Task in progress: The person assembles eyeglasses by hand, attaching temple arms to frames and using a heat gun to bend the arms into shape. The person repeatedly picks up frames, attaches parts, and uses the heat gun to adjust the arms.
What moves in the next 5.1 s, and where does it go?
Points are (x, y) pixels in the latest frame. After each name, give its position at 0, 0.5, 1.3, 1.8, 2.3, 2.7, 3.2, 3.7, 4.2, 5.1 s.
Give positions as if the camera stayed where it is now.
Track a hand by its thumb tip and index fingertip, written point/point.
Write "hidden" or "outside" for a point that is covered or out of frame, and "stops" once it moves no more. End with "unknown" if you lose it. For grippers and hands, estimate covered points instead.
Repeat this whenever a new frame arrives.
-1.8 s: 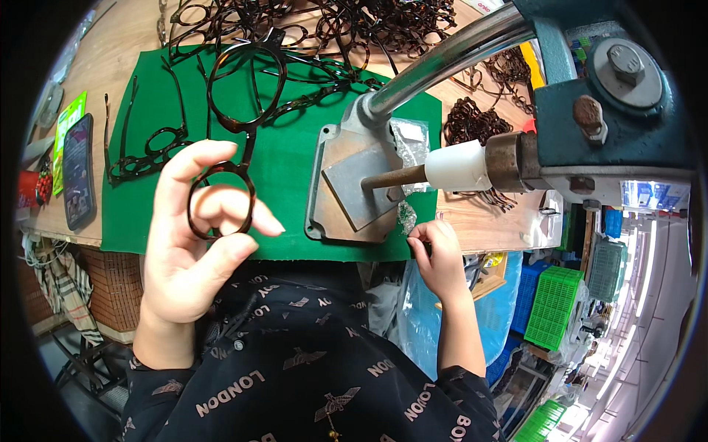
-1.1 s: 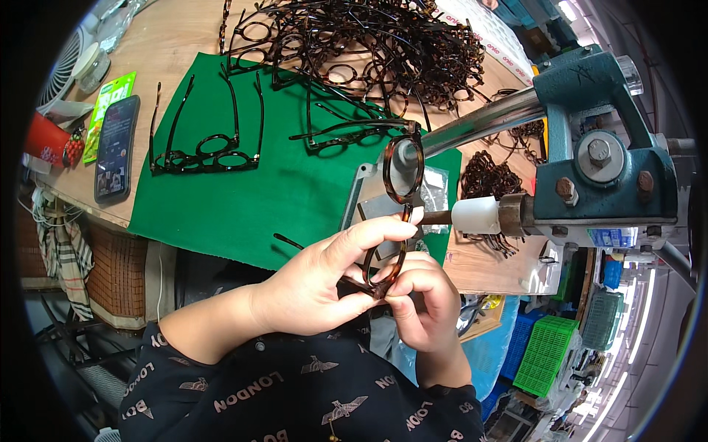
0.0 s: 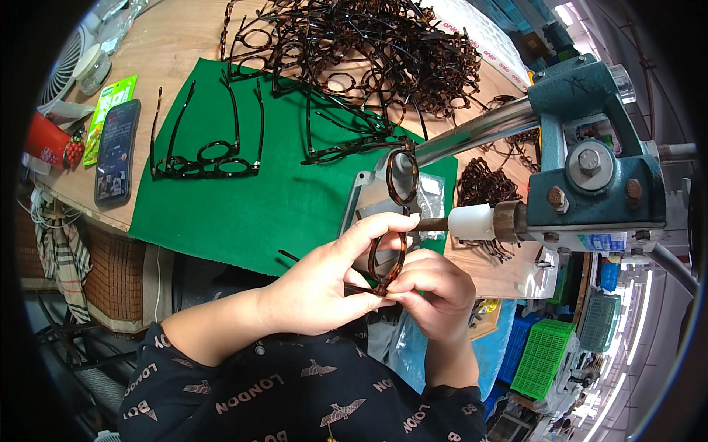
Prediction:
round tortoiseshell eyeglass frame: (406, 212) (413, 211) (488, 164) (493, 157) (481, 176) (414, 169) (346, 288) (366, 317) (366, 330) (371, 330)
left hand: (382, 300)/(409, 221) (387, 301)/(415, 220) (475, 263)/(480, 167) (488, 251)/(482, 155) (463, 259)/(452, 133) (387, 248)/(375, 140) (402, 322)/(361, 343) (397, 337)/(396, 334) (393, 352)/(383, 354) (401, 354)/(395, 358)
right hand: (388, 291)/(394, 286) (396, 286)/(398, 279) (549, 293)/(546, 281) unknown

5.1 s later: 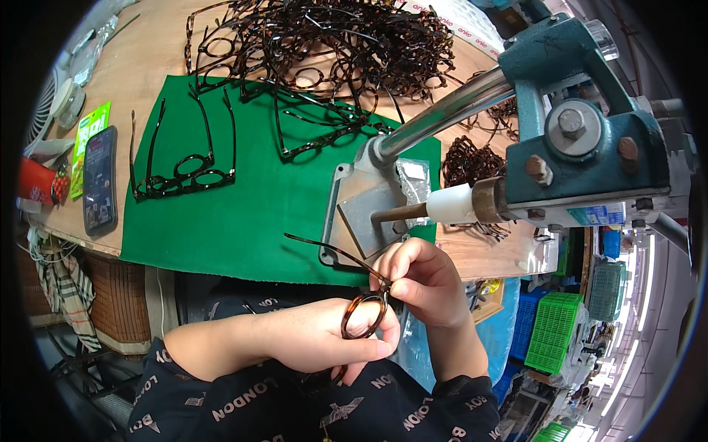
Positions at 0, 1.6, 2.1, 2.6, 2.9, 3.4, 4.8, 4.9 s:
round tortoiseshell eyeglass frame: (356, 329) (466, 271) (468, 270) (368, 207) (244, 189) (202, 191) stops
round tortoiseshell eyeglass frame: (323, 144) (323, 144) (323, 144) (323, 144) (323, 144) hidden (252, 123) (259, 122)
metal press lever handle: (670, 231) (670, 231) (638, 284) (670, 230) stops
left hand: (392, 350)/(388, 354) (506, 242)/(499, 287) (495, 243)/(494, 286) (371, 233)/(356, 236) (248, 212)/(236, 212) (297, 142)/(304, 132) (263, 240)/(242, 111) (274, 249)/(245, 113)

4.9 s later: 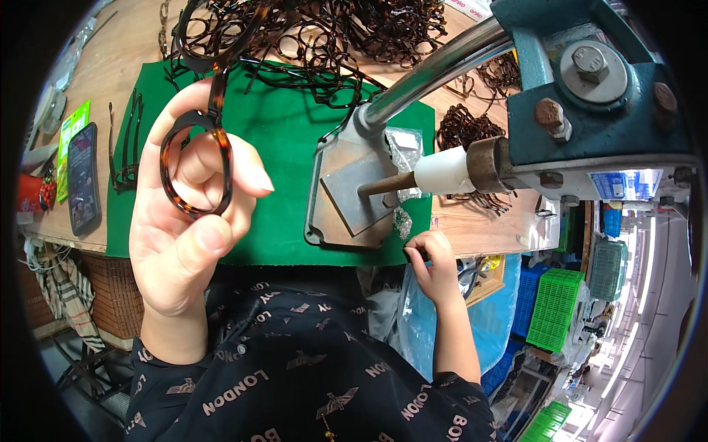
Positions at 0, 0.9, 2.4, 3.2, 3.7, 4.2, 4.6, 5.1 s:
round tortoiseshell eyeglass frame: (218, 91) (312, 120) (387, 178) (436, 106) (446, 101) (399, 93) (318, 148) (283, 308)
left hand: (224, 230)/(203, 83) (316, 262)/(277, 110) (365, 282)/(373, 175) (449, 224)/(433, 94) (468, 213)/(438, 93) (422, 220)/(391, 75) (328, 252)/(304, 123) (352, 355)/(328, 351)
right hand: (409, 249)/(413, 247) (406, 248)/(410, 245) (375, 275)/(381, 266) (523, 252)/(527, 236) unknown

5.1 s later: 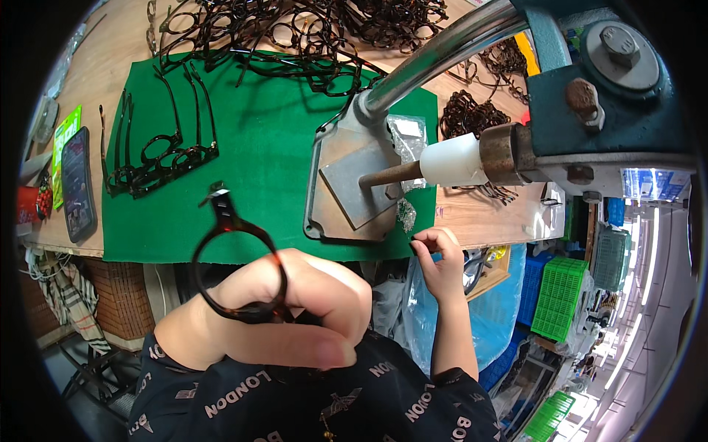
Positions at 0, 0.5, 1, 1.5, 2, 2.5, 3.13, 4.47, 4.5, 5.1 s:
round tortoiseshell eyeglass frame: (279, 315) (332, 309) (344, 321) (344, 322) (348, 324) (398, 280) (450, 235) (471, 248) (476, 254) (347, 291)
left hand: (352, 371)/(328, 361) (383, 331)/(383, 313) (383, 333)/(373, 339) (384, 338)/(370, 344) (389, 344)/(380, 350) (454, 283)/(442, 302) (508, 209)/(490, 270) (507, 215)/(503, 264) (511, 216)/(506, 264) (402, 302)/(394, 328)
right hand: (416, 242)/(420, 237) (411, 239)/(417, 238) (378, 271)/(388, 271) (373, 275)/(381, 269) (380, 272)/(385, 268) (462, 241)/(467, 228) (488, 248)/(490, 243) unknown

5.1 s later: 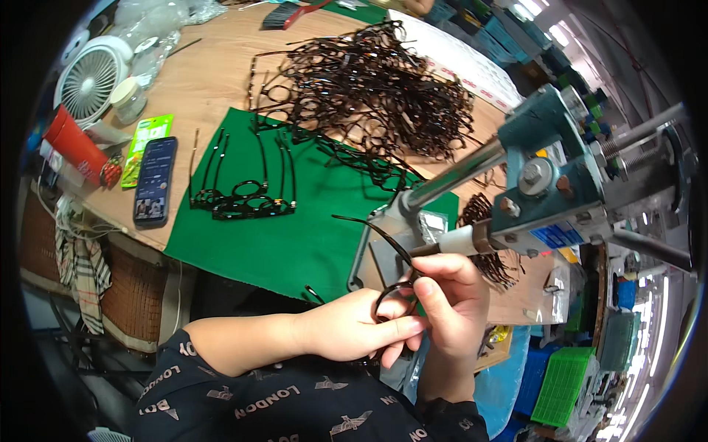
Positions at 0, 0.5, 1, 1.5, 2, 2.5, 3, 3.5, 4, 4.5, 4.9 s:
round tortoiseshell eyeglass frame: (387, 312) (304, 260) (256, 206) stops
round tortoiseshell eyeglass frame: (269, 110) (269, 110) (269, 110) (266, 93) (275, 42) (314, 192) (352, 257) (328, 274) (359, 253) (349, 239) (359, 247)
left hand: (420, 324)/(410, 348) (325, 264)/(310, 269) (279, 208)/(270, 160) (260, 88)/(248, 94) (222, 37)/(241, 14) (308, 151)/(334, 129) (360, 268)/(374, 231) (312, 286)/(301, 280) (337, 306)/(324, 250) (334, 288)/(318, 232) (326, 318)/(328, 223)
right hand: (419, 283)/(421, 262) (424, 278)/(423, 260) (436, 298)/(432, 292) (440, 313)/(438, 308) (440, 313)/(437, 307) (422, 310)/(428, 308) (427, 312)/(432, 311) (425, 310)/(430, 307) stops

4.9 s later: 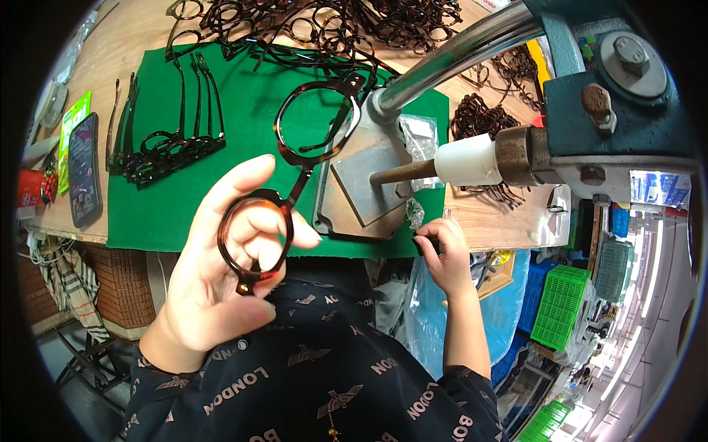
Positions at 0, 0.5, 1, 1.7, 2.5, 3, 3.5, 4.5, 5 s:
round tortoiseshell eyeglass frame: (299, 186) (313, 182) (321, 181) (325, 183) (373, 179) (369, 178) (375, 178) (500, 84) (486, 74)
left hand: (270, 305)/(255, 155) (286, 324)/(265, 156) (312, 313)/(288, 167) (310, 307)/(295, 172) (359, 283)/(363, 185) (364, 280)/(366, 187) (372, 287)/(370, 182) (489, 214)/(472, 83) (479, 203)/(460, 78)
right hand: (418, 240)/(424, 234) (419, 239)/(425, 235) (416, 237)/(421, 235) (419, 239)/(423, 237) (370, 278)/(381, 273) (368, 273)/(379, 265) (374, 273)/(381, 265) (652, 301)/(672, 270) unknown

